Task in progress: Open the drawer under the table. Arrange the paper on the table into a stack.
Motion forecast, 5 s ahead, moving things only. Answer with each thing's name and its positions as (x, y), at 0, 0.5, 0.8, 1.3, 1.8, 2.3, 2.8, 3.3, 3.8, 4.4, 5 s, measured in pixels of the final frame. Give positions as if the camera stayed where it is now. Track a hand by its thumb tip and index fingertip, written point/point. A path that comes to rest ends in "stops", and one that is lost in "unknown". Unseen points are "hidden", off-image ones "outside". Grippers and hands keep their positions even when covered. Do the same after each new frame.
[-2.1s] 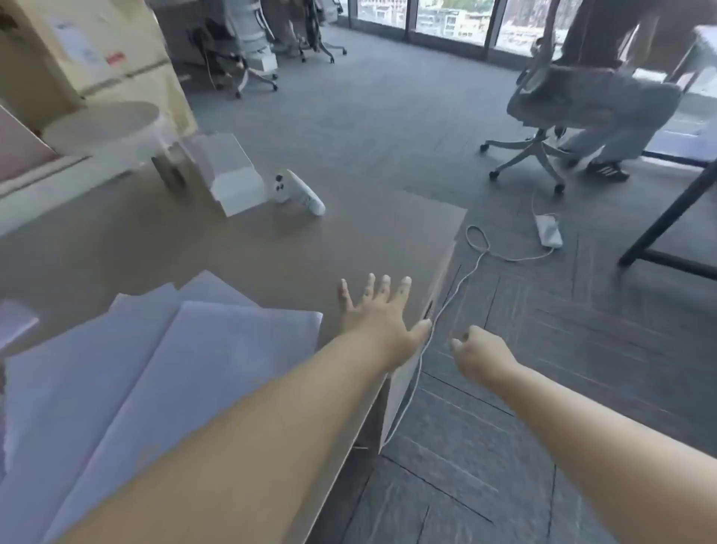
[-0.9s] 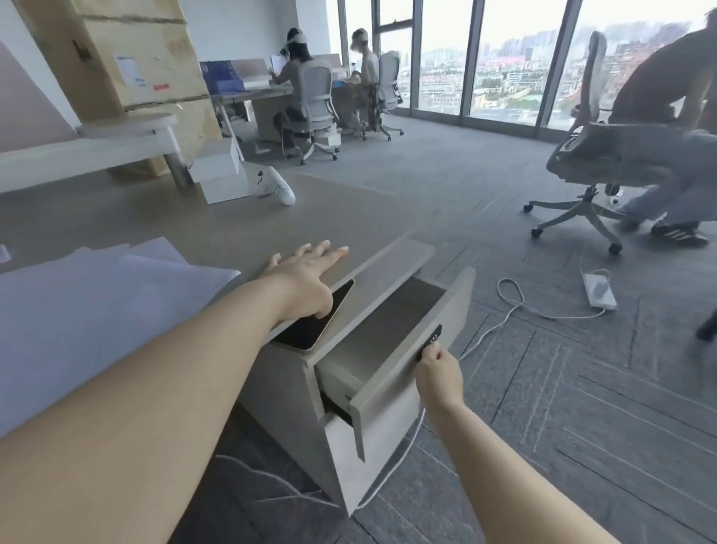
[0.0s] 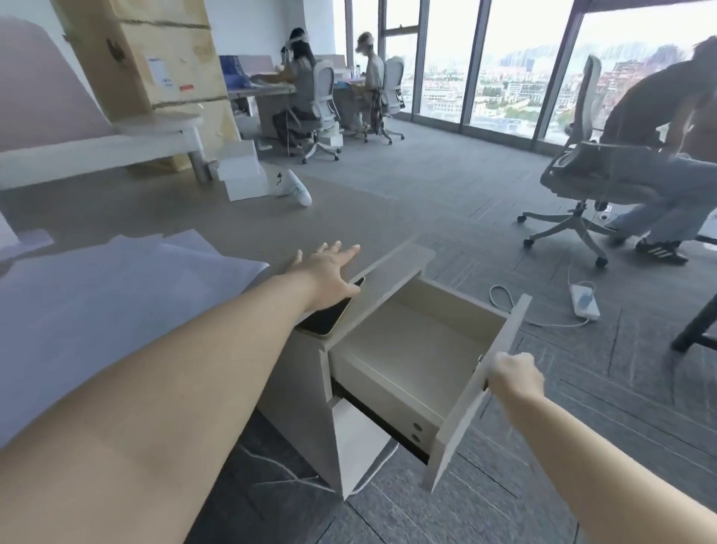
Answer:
grey wooden drawer: (431, 365) (352, 338) hidden hidden hidden hidden hidden hidden hidden hidden hidden
stack of white paper sheets: (106, 308) (20, 369) outside outside outside outside outside outside outside outside outside
left hand: (354, 287)/(358, 244) outside outside outside outside outside outside outside outside outside outside
right hand: (501, 359)/(502, 369) (156, 316)/(192, 282) (142, 318)/(147, 288) (100, 293)/(132, 258) (93, 311)/(117, 274) outside outside outside outside outside outside

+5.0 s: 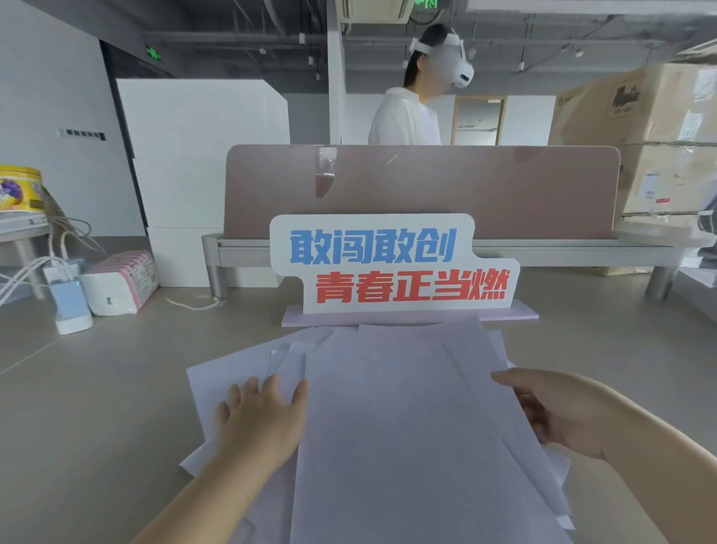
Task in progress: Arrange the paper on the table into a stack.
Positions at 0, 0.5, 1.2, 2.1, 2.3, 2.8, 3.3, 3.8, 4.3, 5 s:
stack of white paper sheets: (392, 432) (399, 423) (407, 393) (407, 357) (403, 380) (402, 394) (404, 418) (441, 442) (403, 451) (501, 435)
left hand: (301, 379)/(279, 380) (338, 384)/(316, 362) (302, 373)/(294, 351) (318, 372)/(334, 358) (319, 358)/(335, 365) (325, 351)/(337, 373) (323, 377)/(321, 400) (333, 407)/(316, 373) (317, 394)/(314, 354) (376, 426)/(346, 375)
right hand: (491, 384)/(489, 398) (468, 407)/(465, 411) (491, 403)/(468, 388) (487, 357)/(467, 354) (470, 379)/(451, 373) (465, 373)/(451, 360) (464, 399)/(445, 383) (500, 396)/(485, 384) (447, 412)/(440, 414) (563, 400)/(548, 394)

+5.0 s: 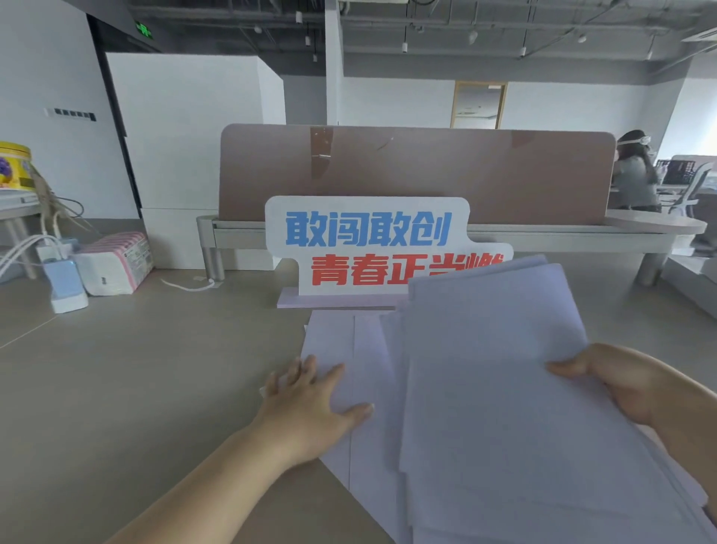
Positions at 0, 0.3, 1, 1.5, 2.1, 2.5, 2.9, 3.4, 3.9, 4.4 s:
stack of white paper sheets: (487, 409) (472, 414) (462, 406) (453, 407) (467, 380) (452, 413) (453, 398) (436, 389) (442, 393) (410, 394)
left hand: (368, 400)/(340, 353) (307, 369)/(276, 342) (358, 420)/(322, 359) (322, 374)/(317, 346) (304, 362)/(302, 355) (329, 384)/(331, 402) (301, 362)/(312, 377) (336, 363)/(341, 374) (326, 406)/(329, 368) (344, 386)/(353, 367)
right hand: (548, 377)/(534, 372) (541, 390)/(515, 375) (515, 360)/(502, 361) (501, 361)/(487, 358) (515, 349)/(497, 339) (499, 382)/(485, 370) (518, 364)/(509, 356) (493, 361)/(471, 349) (513, 353)/(498, 343) (467, 379)/(452, 369)

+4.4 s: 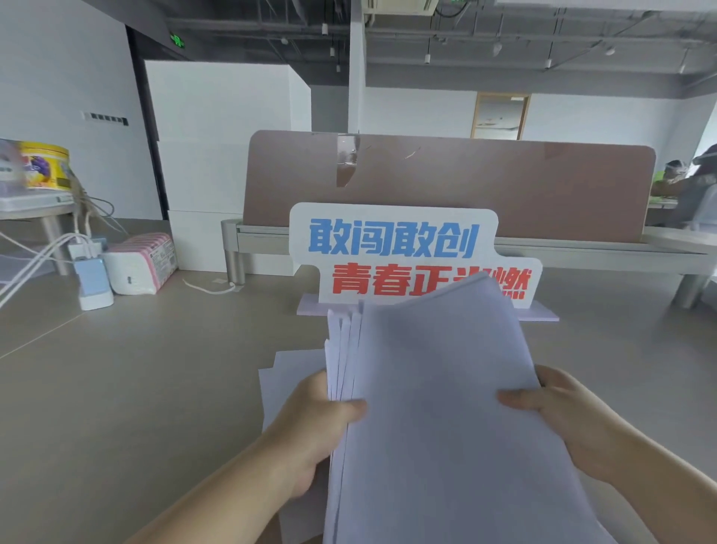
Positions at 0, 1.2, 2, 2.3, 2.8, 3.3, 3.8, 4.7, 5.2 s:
stack of white paper sheets: (437, 415) (461, 432) (428, 435) (416, 383) (462, 167) (442, 270) (450, 261) (455, 267) (474, 260)
left hand: (368, 402)/(378, 382) (340, 393)/(315, 372) (390, 400)/(393, 406) (345, 363)/(352, 354) (373, 140)/(354, 113) (377, 183)/(378, 174) (384, 167)/(385, 162) (400, 194)/(405, 171) (385, 295)/(376, 291)
right hand: (497, 402)/(481, 390) (539, 416)/(521, 406) (492, 413)/(481, 403) (486, 368)/(484, 361) (547, 174)/(524, 171) (542, 208)/(522, 195) (538, 196)/(513, 184) (518, 224)/(504, 213) (545, 215)/(525, 209)

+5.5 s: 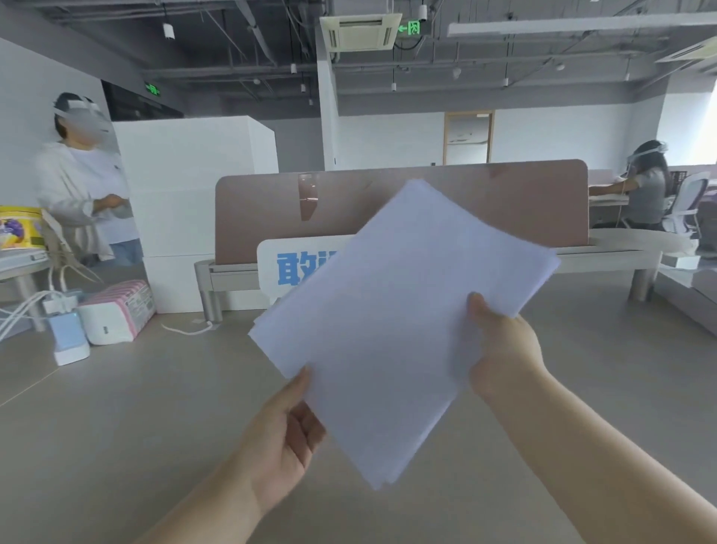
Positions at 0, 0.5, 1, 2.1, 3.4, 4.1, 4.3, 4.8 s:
stack of white paper sheets: (398, 325) (374, 421) (362, 331) (375, 361) (376, 395) (362, 365) (349, 288) (372, 334)
left hand: (321, 372)/(333, 368) (291, 405)/(297, 404) (270, 338)/(271, 332) (294, 384)/(297, 351) (320, 418)/(339, 393) (300, 362)/(308, 344) (288, 339)/(295, 312) (308, 365)/(320, 354)
right hand: (466, 296)/(464, 294) (480, 358)/(454, 389) (478, 326)/(457, 323) (482, 361)/(451, 351) (434, 380)/(425, 368) (435, 366)/(417, 362) (444, 336)/(430, 332) (445, 343)/(424, 339)

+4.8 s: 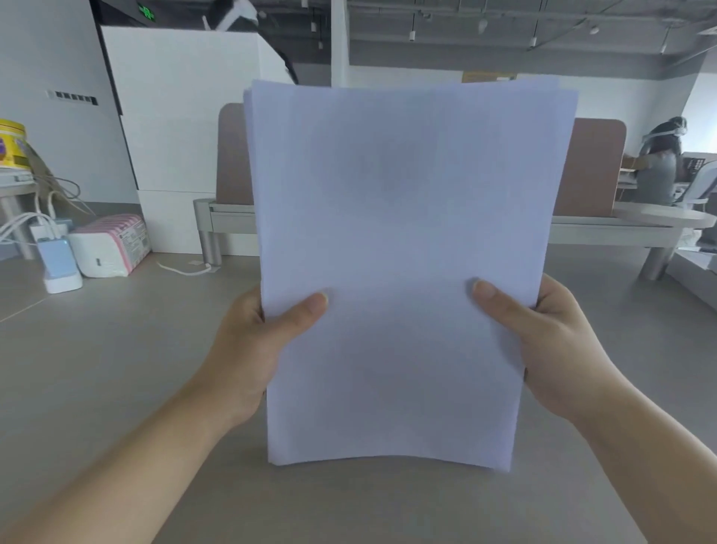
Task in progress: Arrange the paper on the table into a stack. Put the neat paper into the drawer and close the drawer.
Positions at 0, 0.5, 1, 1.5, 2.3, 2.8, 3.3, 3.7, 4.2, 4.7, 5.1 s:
stack of white paper sheets: (398, 275) (402, 258) (398, 267) (440, 251) (377, 382) (376, 278) (400, 298) (399, 306) (609, 380) outside hidden
left hand: (323, 303)/(338, 291) (338, 307)/(329, 282) (339, 321)/(341, 308) (282, 304)/(348, 292) (293, 359)/(290, 356) (274, 283)/(281, 261) (297, 310)/(308, 286) (307, 300)/(306, 298) (483, 318)/(484, 318) outside outside
right hand: (478, 289)/(454, 284) (479, 289)/(461, 275) (450, 317)/(438, 306) (488, 283)/(472, 276) (491, 375)/(463, 369) (498, 309)/(477, 286) (516, 298)/(497, 291) (500, 303)/(482, 289) outside/(716, 373) unknown

